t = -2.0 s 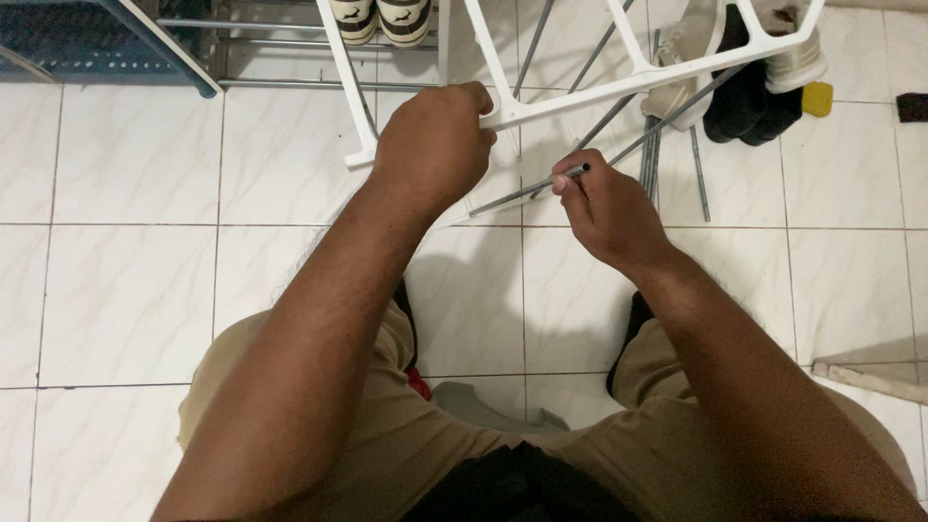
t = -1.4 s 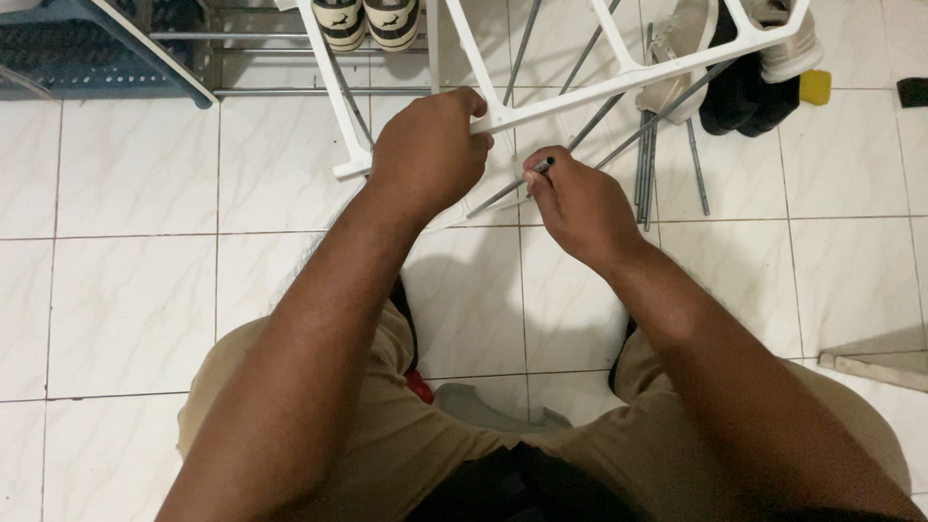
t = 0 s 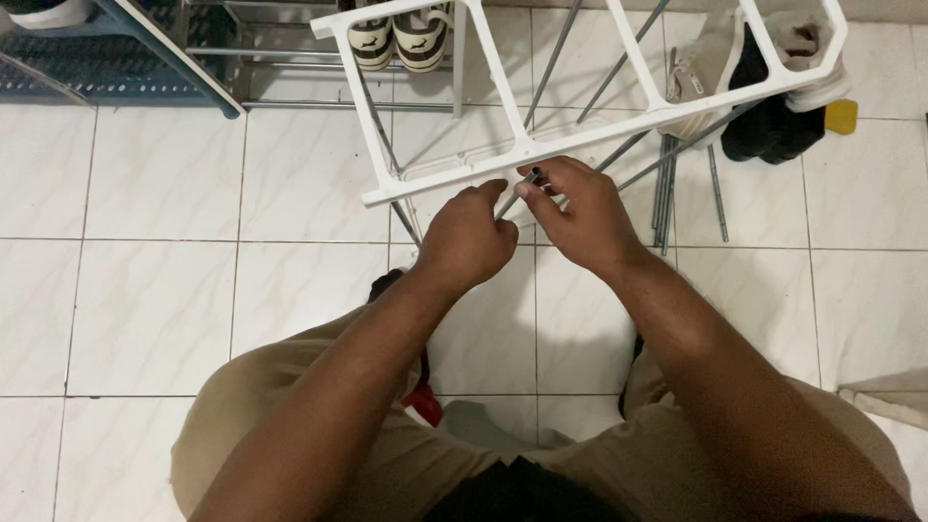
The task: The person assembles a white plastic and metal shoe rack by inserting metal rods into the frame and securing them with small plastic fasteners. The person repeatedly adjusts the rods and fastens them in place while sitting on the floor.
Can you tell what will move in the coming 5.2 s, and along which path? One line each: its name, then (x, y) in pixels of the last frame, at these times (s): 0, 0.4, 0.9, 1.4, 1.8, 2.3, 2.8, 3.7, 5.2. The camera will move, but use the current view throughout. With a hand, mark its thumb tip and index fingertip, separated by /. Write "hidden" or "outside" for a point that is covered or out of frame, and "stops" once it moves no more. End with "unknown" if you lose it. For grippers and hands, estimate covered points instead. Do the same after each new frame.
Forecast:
white plastic shoe rack frame with metal rods: (568, 80) (568, 80) (568, 80) (568, 80) (576, 68) (594, 78) (597, 84) (628, 57) (800, 45)
gray metal rod: (513, 200) (511, 199) (510, 195) (512, 199) (508, 199) (510, 194) (508, 195) (505, 193) (671, 173)
left hand: (507, 223)/(500, 181) (522, 198)/(517, 199) (521, 198)/(525, 185) (529, 198)/(524, 186) (520, 200)/(519, 199) (526, 196)/(519, 180) (517, 193)/(520, 187) (517, 149)/(533, 92) (483, 67)/(484, 7)
right hand: (524, 188)/(524, 171) (521, 191)/(520, 179) (517, 184)/(530, 178) (526, 200)/(517, 171) (520, 194)/(525, 182) (522, 192)/(518, 171) (517, 185)/(525, 178) (521, 192)/(525, 170) (605, 135)/(599, 126)

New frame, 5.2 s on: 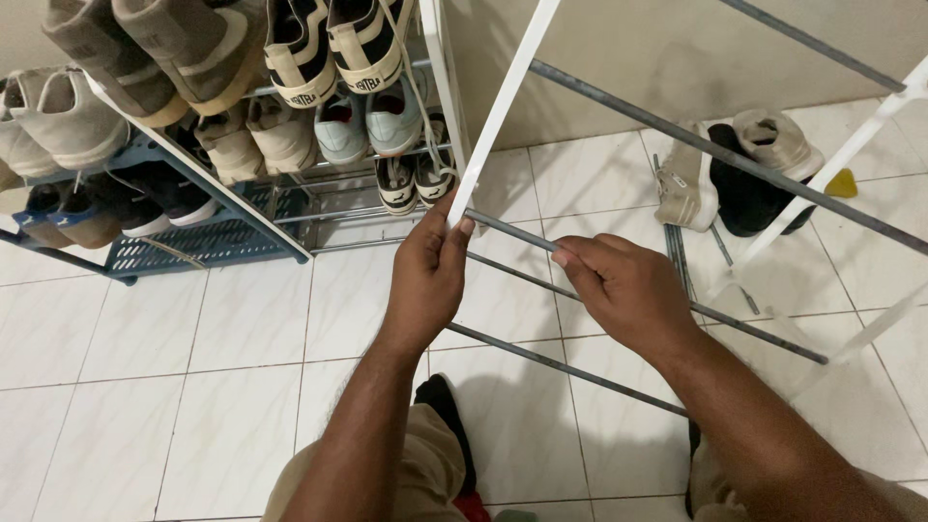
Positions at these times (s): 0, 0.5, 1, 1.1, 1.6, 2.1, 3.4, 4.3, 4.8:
white plastic shoe rack frame with metal rods: (652, 188) (654, 191) (653, 194) (652, 193) (580, 170) (565, 191) (553, 210) stops
gray metal rod: (616, 274) (618, 278) (615, 284) (615, 284) (537, 278) (502, 301) (500, 314) stops
left hand: (467, 225)/(465, 189) (469, 228)/(467, 188) (473, 232)/(468, 197) (473, 236)/(468, 199) (478, 248)/(467, 203) (483, 285)/(500, 239) (500, 289)/(499, 290) (496, 302)/(490, 291) (499, 301)/(492, 296)
right hand: (557, 255)/(559, 248) (554, 262)/(557, 253) (553, 265)/(556, 260) (553, 265)/(555, 261) (536, 278)/(534, 264) (536, 280)/(541, 271) (526, 288)/(513, 279) (476, 227)/(494, 202) (467, 216)/(492, 199)

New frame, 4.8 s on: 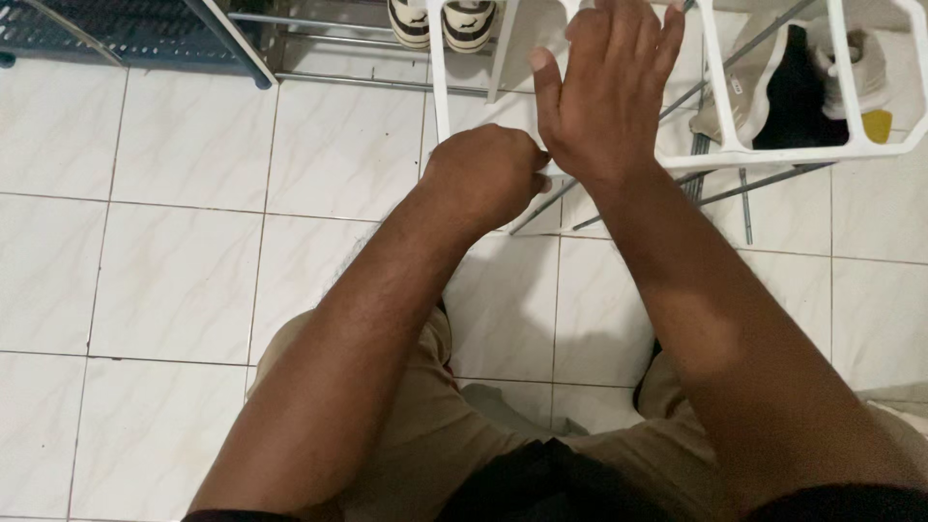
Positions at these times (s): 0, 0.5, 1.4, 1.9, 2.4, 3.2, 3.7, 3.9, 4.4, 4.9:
left hand: (542, 190)/(530, 181) (540, 188)/(528, 182) (540, 188)/(529, 178) (533, 187)/(531, 166) (529, 186)/(529, 163) (439, 159)/(392, 109) (420, 167)/(397, 186) (419, 168)/(403, 181) (406, 166)/(406, 178) (416, 168)/(415, 174)

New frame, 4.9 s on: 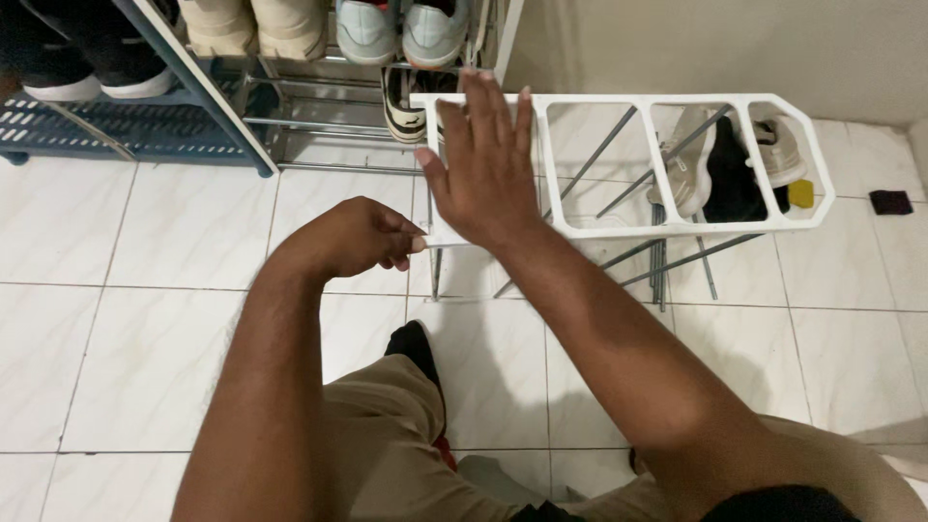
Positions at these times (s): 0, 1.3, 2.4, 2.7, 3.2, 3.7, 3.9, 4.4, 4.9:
white plastic shoe rack frame with metal rods: (616, 167) (605, 183) (578, 173) (579, 169) (577, 166) (588, 169) (594, 163) (606, 158) (589, 160)
left hand: (417, 246)/(414, 251) (401, 243)/(391, 243) (521, 245)/(502, 203) (509, 238)/(484, 230) (508, 240)/(485, 229) (539, 245)/(520, 160) (574, 255)/(581, 186) (611, 250)/(618, 198) (603, 241)/(606, 194)
right hand: (422, 150)/(446, 103) (726, 118)/(753, 99) (712, 195)/(746, 159) (712, 202)/(747, 162) (709, 180)/(750, 138) (791, 223)/(797, 213) (707, 284)/(702, 285) (631, 324)/(638, 324) (629, 321)/(632, 315)

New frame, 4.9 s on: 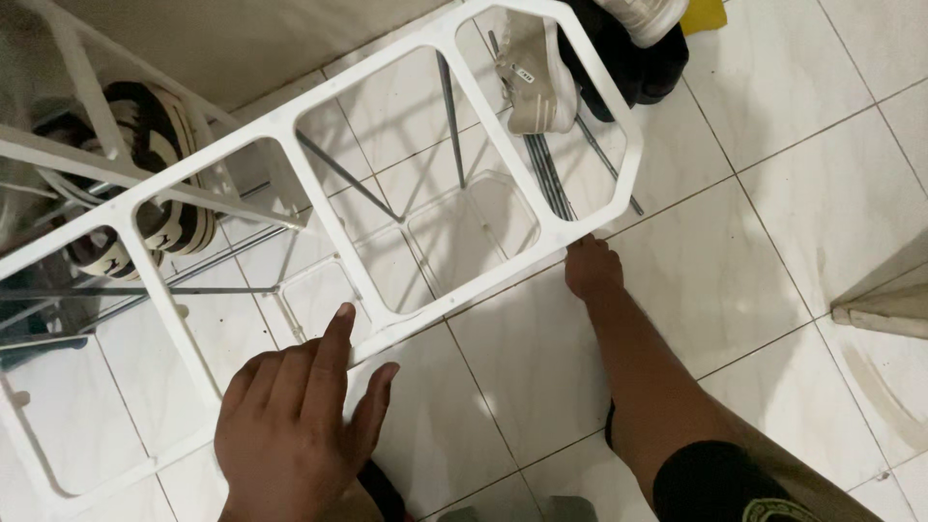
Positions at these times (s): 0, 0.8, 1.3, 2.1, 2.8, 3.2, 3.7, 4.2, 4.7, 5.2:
white plastic shoe rack frame with metal rods: (290, 261) (296, 259) (289, 257) (281, 282) (225, 332) (213, 337) (119, 442) (125, 430) (144, 422) (149, 414)
gray metal rod: hidden hidden hidden hidden hidden (221, 489) (159, 517) outside outside outside
gray metal rod: (605, 160) (605, 160) (586, 182) (567, 213) (560, 253) (574, 296) (486, 328) (471, 332) (479, 328) (479, 328)
gray metal rod: (551, 181) (559, 220) stops
left hand: (383, 359)/(340, 305) (383, 361)/(340, 308) (382, 365)/(339, 309) (299, 401)/(299, 308) (269, 422)/(274, 371) (190, 442)/(233, 398) (176, 492)/(138, 440) (244, 455)/(221, 416) (257, 448)/(236, 415) (264, 442)/(241, 410)
right hand: (575, 260)/(579, 247) (624, 238)/(642, 202) (614, 248)/(614, 249) (575, 287)/(576, 270) (621, 249)/(617, 227) (665, 267)/(656, 257) (550, 296)/(547, 282) (534, 305)/(522, 291) (544, 302)/(531, 290) (549, 299)/(538, 289)

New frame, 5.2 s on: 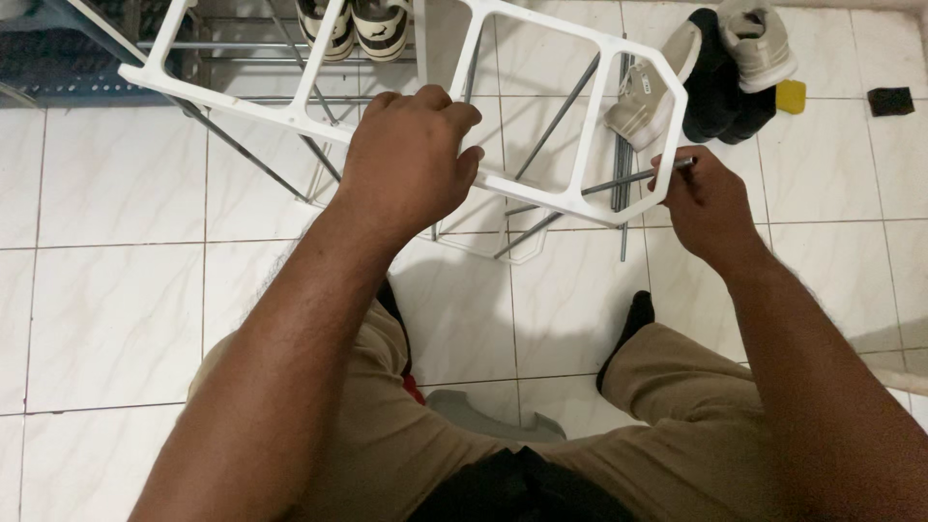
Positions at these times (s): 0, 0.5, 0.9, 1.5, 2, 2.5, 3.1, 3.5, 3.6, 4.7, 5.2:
white plastic shoe rack frame with metal rods: (418, 87) (418, 85) (418, 86) (409, 78) (398, 84) (476, 72) (779, 194) (751, 230) stops
gray metal rod: (325, 162) (328, 160) (327, 159) (330, 178) (325, 189) (363, 183) (505, 251) (584, 290) stops
gray metal rod: (599, 187) (597, 189) (595, 191) (580, 182) (577, 157) (633, 84) (795, 201) (779, 226) (777, 224) (765, 228) (764, 229)
left hand: (472, 153)/(469, 122) (472, 152)/(471, 122) (472, 153)/(471, 123) (504, 151)/(491, 121) (574, 144)/(549, 132) (616, 112)/(608, 90) (571, 55)/(596, 56) (533, 74)/(546, 100) (524, 74)/(542, 97) (527, 74)/(546, 92) (533, 77)/(557, 109)
right hand: (669, 173)/(660, 167) (660, 178)/(651, 169) (644, 175)/(645, 173) (637, 150)/(630, 148) (605, 127)/(605, 142) (627, 95)/(641, 111) (612, 107)/(617, 80) (581, 124)/(591, 107) (572, 126)/(585, 118) (564, 128)/(578, 118) (566, 123)/(574, 114)

